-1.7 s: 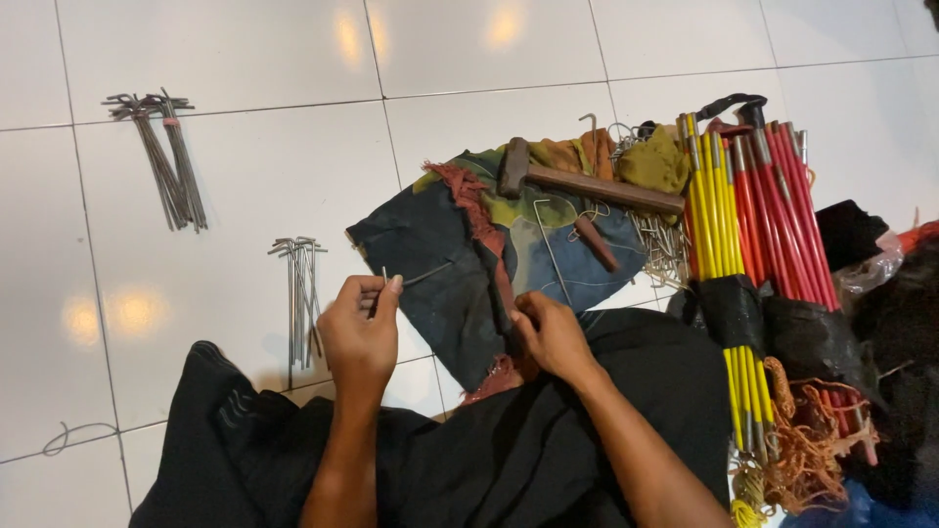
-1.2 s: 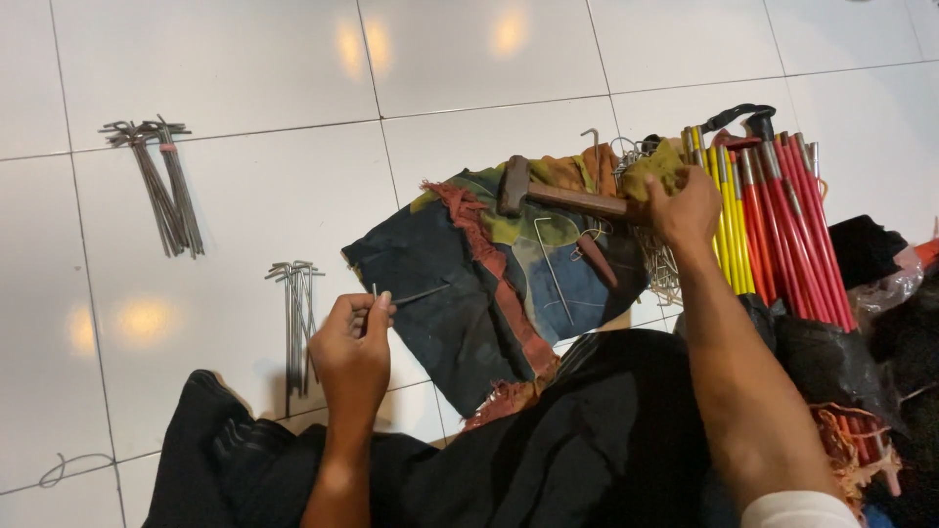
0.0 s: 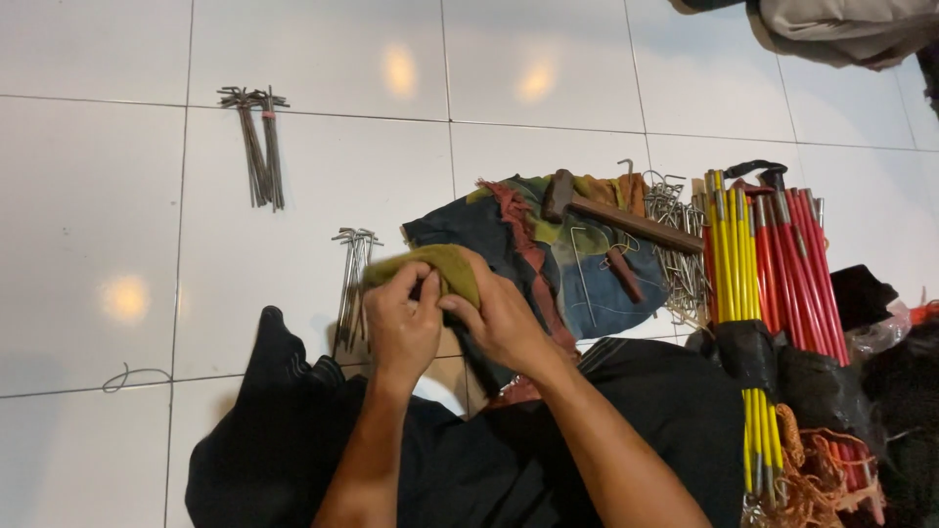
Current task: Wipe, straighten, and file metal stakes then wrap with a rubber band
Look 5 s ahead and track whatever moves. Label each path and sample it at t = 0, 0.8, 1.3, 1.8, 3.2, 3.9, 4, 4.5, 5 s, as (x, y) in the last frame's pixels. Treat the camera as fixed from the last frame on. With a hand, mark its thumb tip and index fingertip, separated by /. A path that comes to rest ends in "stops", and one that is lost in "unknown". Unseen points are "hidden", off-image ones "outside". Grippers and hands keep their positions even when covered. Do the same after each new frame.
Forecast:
metal stake with hooked end: (473, 280) (475, 300) (469, 301) (482, 284) (467, 261) (476, 267) (475, 268) (463, 279) (471, 271)
olive green rag: (437, 270) (532, 312) (657, 326) (695, 285) (692, 298) stops
wooden-handled hammer: (610, 216) (610, 216) (610, 216) (610, 216) (614, 208) (615, 210) (602, 217) (525, 291) (518, 301)
left hand: (432, 268)/(438, 281) (424, 265)/(437, 280) (386, 258)/(403, 271) (428, 256)/(429, 257) (436, 267)/(437, 272) (443, 284)/(438, 286) (440, 287)/(436, 288) (438, 295)/(435, 294) (432, 289)/(436, 291)
right hand: (434, 293)/(441, 246) (537, 310)/(533, 299) (710, 323)/(667, 285) (750, 263)/(726, 253) (623, 238)/(633, 226) (613, 272)/(624, 271) (606, 275)/(619, 284) (551, 329)/(562, 313) (543, 336)/(559, 322)

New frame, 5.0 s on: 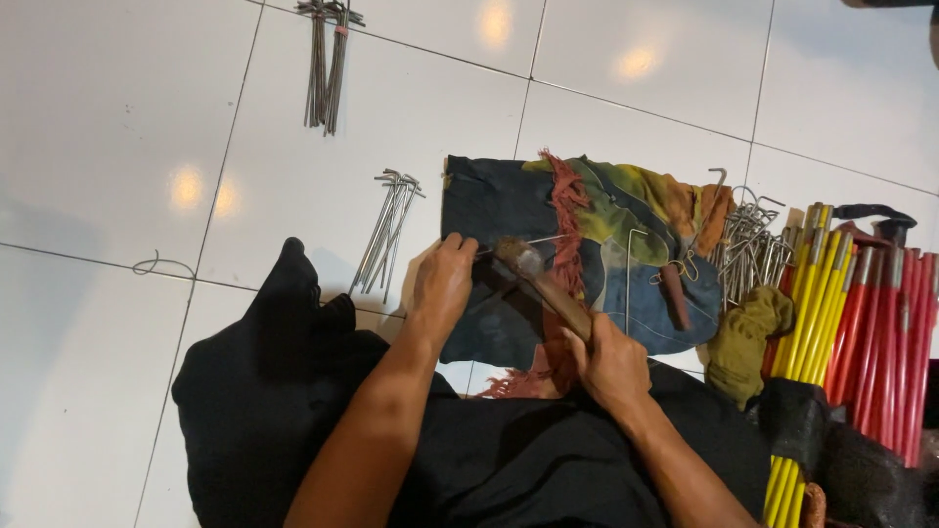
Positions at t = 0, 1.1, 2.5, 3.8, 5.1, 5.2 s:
wooden-handled hammer: (552, 292) (565, 278) (568, 266) (630, 238) (554, 292) (559, 293)
left hand: (466, 255)/(469, 258) (474, 258)/(471, 260) (465, 260)/(450, 251) (475, 275)/(466, 264) (475, 274)/(458, 266) (473, 274)/(457, 265)
right hand: (568, 334)/(589, 325) (566, 328)/(594, 325) (579, 323)/(597, 312) (622, 294)/(624, 311) (571, 330)/(594, 329) (572, 331)/(593, 328)

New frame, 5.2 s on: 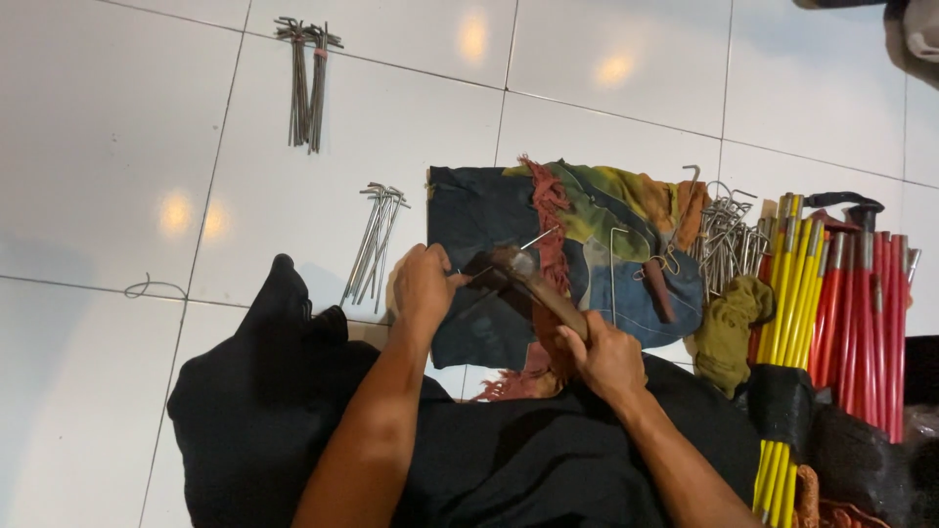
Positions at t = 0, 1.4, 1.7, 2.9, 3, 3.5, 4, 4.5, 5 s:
metal stake with hooked end: (499, 260) (494, 261) (494, 265) (510, 248) (499, 259) (500, 260) (437, 247) (347, 242) (351, 244)
wooden-handled hammer: (546, 295) (565, 269) (590, 256) (537, 287) (553, 278) (584, 256) (617, 240) (613, 236) (680, 231)
left hand: (462, 280)/(446, 273) (465, 281)/(453, 274) (466, 282)/(456, 278) (468, 281)/(452, 272) (469, 281)/(454, 272) (473, 283)/(460, 280) (393, 225)/(395, 227) (363, 185)/(347, 177) (403, 254)/(366, 234)
right hand: (562, 332)/(583, 328) (574, 312)/(597, 319) (599, 298)/(612, 313) (557, 326)/(579, 324) (567, 317)/(589, 320) (590, 298)/(606, 312) (617, 274)/(617, 294) (614, 270)/(609, 288) (671, 262)/(643, 281)

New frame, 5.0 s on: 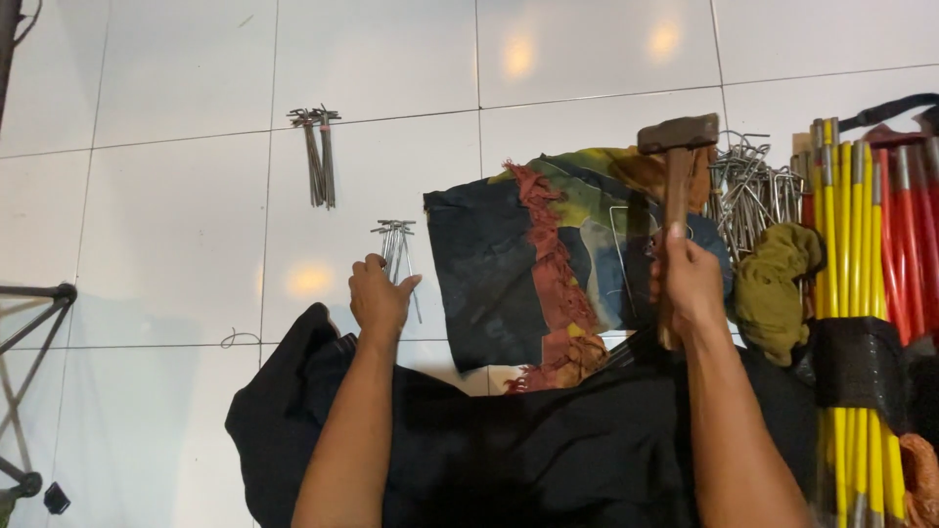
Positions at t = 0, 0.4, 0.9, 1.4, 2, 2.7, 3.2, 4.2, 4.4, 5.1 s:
metal stake with hooked end: (619, 254) (619, 254) (612, 269) (593, 217) (554, 270) (504, 284) (501, 279) (495, 268) (467, 264) (519, 327)
olive green rag: (775, 289) (775, 289) (775, 289) (775, 289) (775, 289) (753, 261) (505, 308) (536, 358) (524, 360) (578, 307)
wooden-handled hammer: (676, 195) (795, 205) (785, 208) (709, 202) (641, 222) stops
left hand: (415, 276)/(382, 265) (442, 251)/(431, 248) (602, 216)/(597, 202) (592, 222)/(596, 208) (509, 247)/(506, 225) (484, 265)/(482, 263) (456, 285)/(464, 291) (496, 287)/(495, 295) (466, 268)/(473, 283) (509, 326)/(508, 345)
right hand: (674, 228)/(652, 254) (759, 229)/(737, 252) (743, 235)/(736, 245) (673, 236)/(675, 247) (671, 241)/(688, 239) (781, 273)/(796, 244) (471, 322)/(487, 290) (529, 314)/(520, 336) (519, 309)/(501, 327) (518, 284)/(526, 295)

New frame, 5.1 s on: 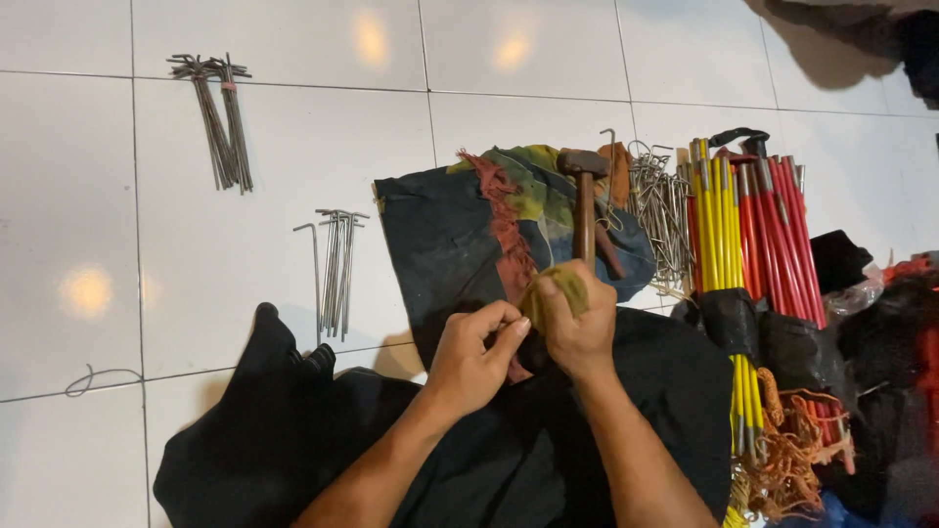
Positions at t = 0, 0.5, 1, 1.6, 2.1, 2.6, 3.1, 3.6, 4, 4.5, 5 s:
metal stake with hooked end: (525, 321) (475, 263) (492, 280) (507, 284) (496, 266) (469, 248) (471, 235) (468, 246) stops
olive green rag: (556, 296) (644, 268) (659, 248) stops
wooden-handled hammer: (584, 213) (584, 213) (584, 213) (584, 213) (584, 213) (583, 215) (592, 210) (547, 244) (504, 283) (522, 264) (528, 253)
left hand: (525, 321)/(524, 340) (475, 265)/(483, 271) (500, 271)/(492, 282) (476, 263)/(464, 240) (455, 247)/(452, 255) (423, 251)/(412, 254) (424, 245)/(426, 240) (421, 248)/(407, 247) (423, 247)/(407, 249) (423, 247)/(408, 248) (423, 252)/(418, 243)
right hand: (536, 276)/(537, 288) (702, 239)/(687, 243) (519, 334)/(517, 328) (552, 311)/(543, 328) (546, 273)/(538, 286) (572, 268)/(598, 260) (586, 258)/(595, 258) (561, 282)/(566, 282) (530, 308)/(540, 295) (549, 292)/(563, 291) (551, 277)/(553, 278)

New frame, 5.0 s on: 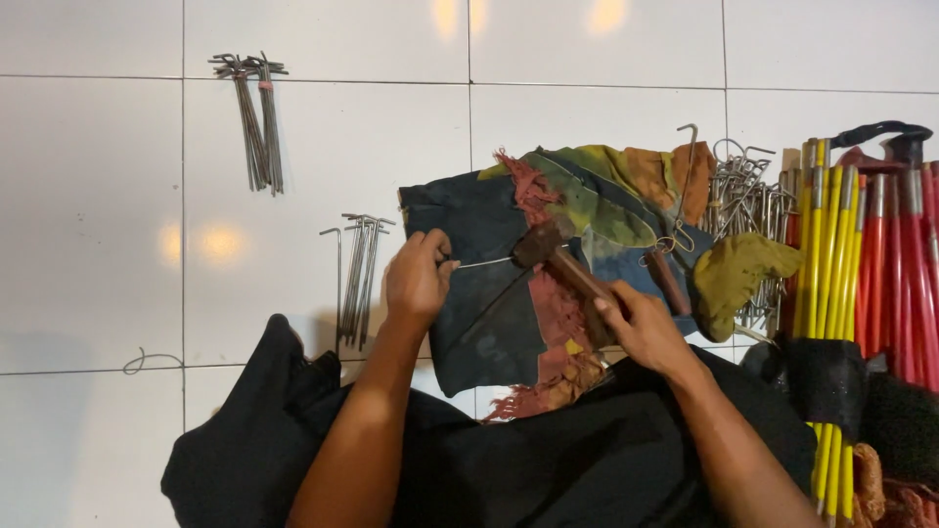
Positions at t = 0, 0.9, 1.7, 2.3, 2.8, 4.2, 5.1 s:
metal stake with hooked end: (505, 260) (499, 259) (494, 244) (483, 257) (488, 266) (499, 254) (504, 267)
wooden-handled hammer: (571, 271) (586, 258) (563, 276) (551, 283) (556, 289) (579, 269) (595, 269)
left hand: (451, 263)/(446, 254) (456, 268)/(447, 265) (468, 257)/(459, 258) (470, 266)/(461, 270) (475, 277)/(468, 279) (478, 275)/(468, 277) (484, 288)/(469, 276)
right hand: (592, 303)/(598, 302) (590, 294)/(610, 301) (573, 306)/(592, 299) (561, 314)/(575, 301) (565, 321)/(582, 309) (580, 302)/(607, 309) (598, 298)/(624, 315)

